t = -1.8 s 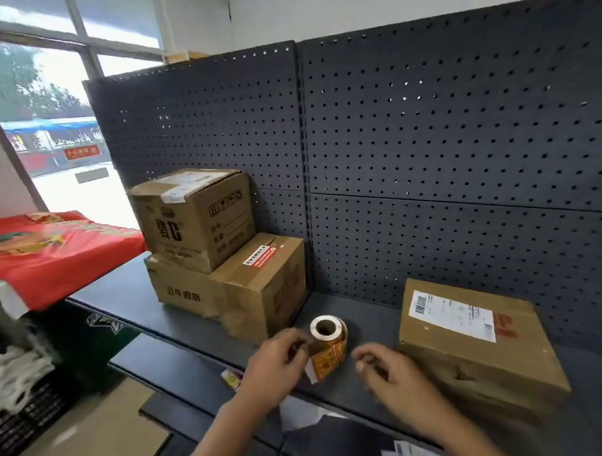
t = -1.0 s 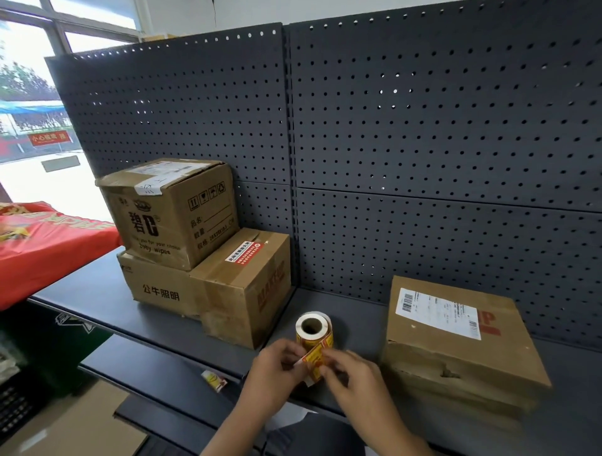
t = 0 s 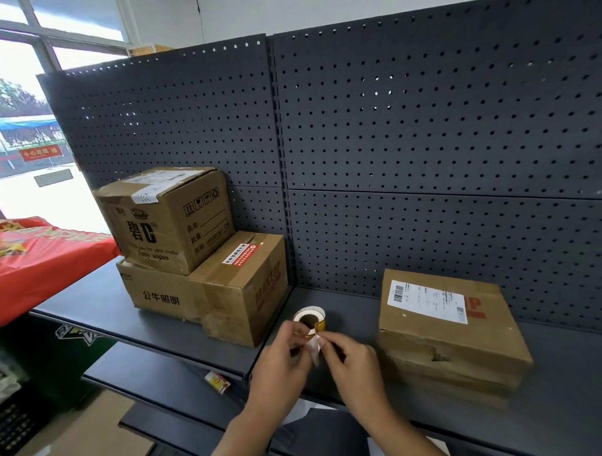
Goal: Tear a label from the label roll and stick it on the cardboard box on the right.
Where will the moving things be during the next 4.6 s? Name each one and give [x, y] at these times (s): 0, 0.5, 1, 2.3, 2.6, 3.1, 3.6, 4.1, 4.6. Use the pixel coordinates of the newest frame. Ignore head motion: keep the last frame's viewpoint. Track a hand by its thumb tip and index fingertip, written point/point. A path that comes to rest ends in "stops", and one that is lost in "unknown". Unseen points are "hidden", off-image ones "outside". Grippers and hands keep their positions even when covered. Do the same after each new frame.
yellow fragile label: [315, 343] [328, 340] [347, 324] [474, 325] [515, 319] [512, 333] [504, 335] [505, 337] [501, 342]
left hand: [319, 341]/[311, 332] [302, 334]/[310, 326] [295, 332]/[299, 326] [469, 325]/[463, 331] [507, 316]/[482, 295] [509, 327]/[481, 315] [500, 330]/[477, 320] [501, 326]/[486, 314] [476, 323]/[481, 313]
right hand: [321, 343]/[315, 333] [339, 341]/[334, 340] [362, 326]/[358, 320] [491, 325]/[493, 315] [532, 322]/[546, 305] [521, 333]/[538, 321] [511, 335]/[525, 328] [503, 335]/[518, 328] [513, 339]/[513, 329]

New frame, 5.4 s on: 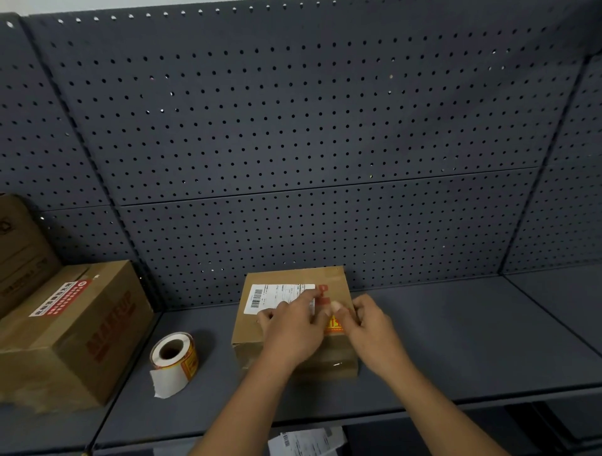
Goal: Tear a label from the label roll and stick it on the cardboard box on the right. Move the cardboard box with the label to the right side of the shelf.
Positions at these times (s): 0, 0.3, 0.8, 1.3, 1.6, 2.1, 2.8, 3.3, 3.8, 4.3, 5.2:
yellow fragile label: [335, 323] [337, 320] [337, 320] [351, 297] [308, 289] hidden hidden hidden hidden hidden hidden
MAKEUP cardboard box with white shipping label: [295, 322] [295, 322] [299, 323] [316, 316] [334, 309] [314, 321] [331, 303] [340, 310] [330, 321] stops
left hand: [325, 298]/[319, 283] [322, 302]/[324, 288] [259, 304]/[243, 298] [278, 313]/[273, 315] [295, 337]/[291, 343] [271, 322]/[283, 316] [297, 290]/[302, 278] [276, 334]/[281, 330] [257, 322]/[279, 323] [263, 321]/[277, 329] [188, 381]/[183, 365]
right hand: [339, 302]/[344, 316] [352, 304]/[344, 317] [354, 300]/[336, 301] [354, 292]/[348, 269] [304, 289]/[312, 267] [263, 294]/[283, 281] [362, 269]/[352, 264] [285, 304]/[312, 287] [270, 314]/[288, 317] [286, 317]/[288, 316] [192, 366]/[188, 355]

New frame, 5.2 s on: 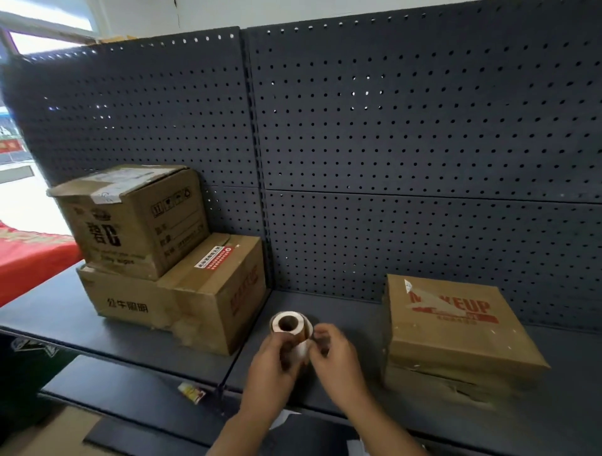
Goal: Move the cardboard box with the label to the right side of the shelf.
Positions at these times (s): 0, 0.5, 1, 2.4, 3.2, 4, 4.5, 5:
yellow fragile label: hidden hidden hidden [310, 343] [311, 343] [342, 281] [360, 297] [380, 300]
left hand: [304, 357]/[302, 341] [299, 342]/[299, 342] [299, 343]/[308, 336] [302, 346]/[310, 341] [303, 330]/[313, 334] [304, 316]/[302, 318] [351, 288]/[364, 291] [367, 302]/[372, 311]
right hand: [309, 344]/[308, 333] [301, 342]/[299, 333] [305, 338]/[302, 335] [314, 337]/[309, 341] [315, 334]/[309, 340] [359, 278]/[356, 287] [368, 289]/[365, 292] [400, 295]/[395, 284]

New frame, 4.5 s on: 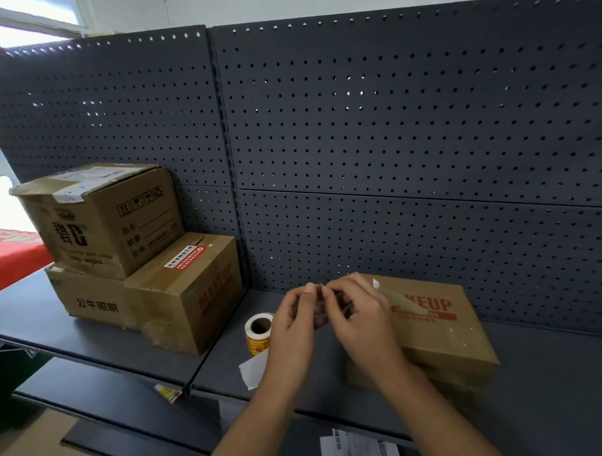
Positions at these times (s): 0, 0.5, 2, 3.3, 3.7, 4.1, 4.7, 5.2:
yellow fragile label: [320, 296] [340, 300] [474, 315] [473, 337] [474, 337] [471, 343] stops
left hand: [311, 288]/[325, 291] [327, 301]/[332, 310] [474, 311]/[454, 305] [468, 329]/[457, 320] [466, 330]/[449, 318] [457, 330]/[449, 329] [464, 313]/[440, 310] [456, 310]/[442, 307]
right hand: [328, 289]/[325, 291] [358, 294]/[354, 284] [483, 317]/[497, 303] [475, 342]/[489, 334] [468, 336]/[485, 329] [471, 338]/[491, 314] [469, 318]/[475, 328] [480, 321]/[479, 337]

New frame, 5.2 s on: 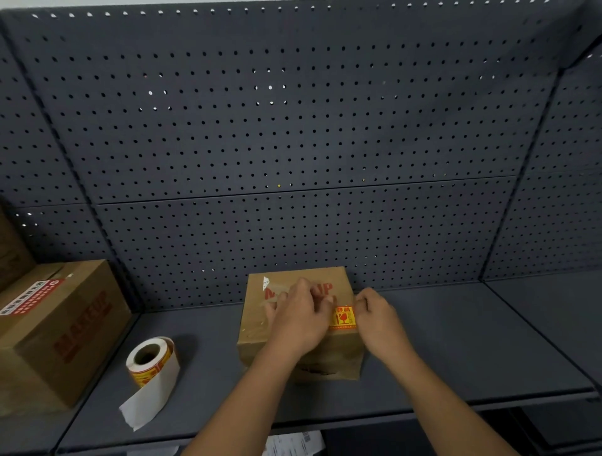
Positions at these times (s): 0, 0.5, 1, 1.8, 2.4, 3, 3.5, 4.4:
yellow fragile label: [343, 317] [343, 317] [343, 317] [339, 318] [344, 341] [340, 360] [342, 359] [427, 347]
MAKEUP cardboard box with white shipping label: [301, 322] [301, 322] [301, 322] [300, 326] [302, 309] [302, 317] [304, 317] [373, 306]
left hand: [331, 291]/[321, 291] [325, 294]/[322, 286] [279, 279]/[281, 272] [265, 302]/[256, 305] [269, 334]/[255, 302] [241, 305]/[234, 284] [248, 284]/[258, 282] [330, 274]/[340, 267]
right hand: [354, 295]/[354, 310] [349, 298]/[353, 311] [362, 290]/[359, 314] [340, 300]/[334, 305] [342, 329]/[351, 290] [364, 301]/[357, 287] [353, 279]/[338, 283] [428, 266]/[419, 270]

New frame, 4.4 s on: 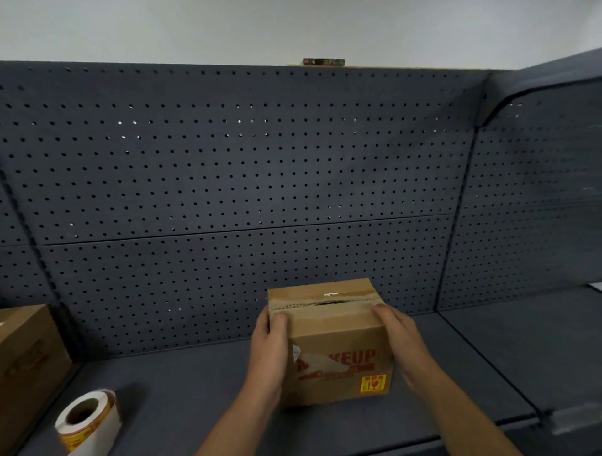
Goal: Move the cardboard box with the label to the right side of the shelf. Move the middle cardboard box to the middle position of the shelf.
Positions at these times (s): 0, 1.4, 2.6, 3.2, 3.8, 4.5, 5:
yellow fragile label: [373, 384] [470, 337] [459, 343] hidden hidden hidden hidden
MAKEUP cardboard box with white shipping label: [331, 342] [403, 317] [414, 308] [414, 308] hidden hidden hidden
MAKEUP cardboard box with red and white sticker: [26, 371] [26, 371] [26, 371] [26, 371] [26, 371] [26, 371] [0, 390]
left hand: [283, 312]/[293, 305] [390, 282]/[385, 275] [273, 321]/[268, 302] [121, 362]/[121, 347] outside outside outside
right hand: [375, 301]/[367, 305] [463, 279]/[453, 282] [337, 308]/[332, 286] [226, 338]/[226, 315] [86, 364]/[91, 343] outside/[6, 321] outside

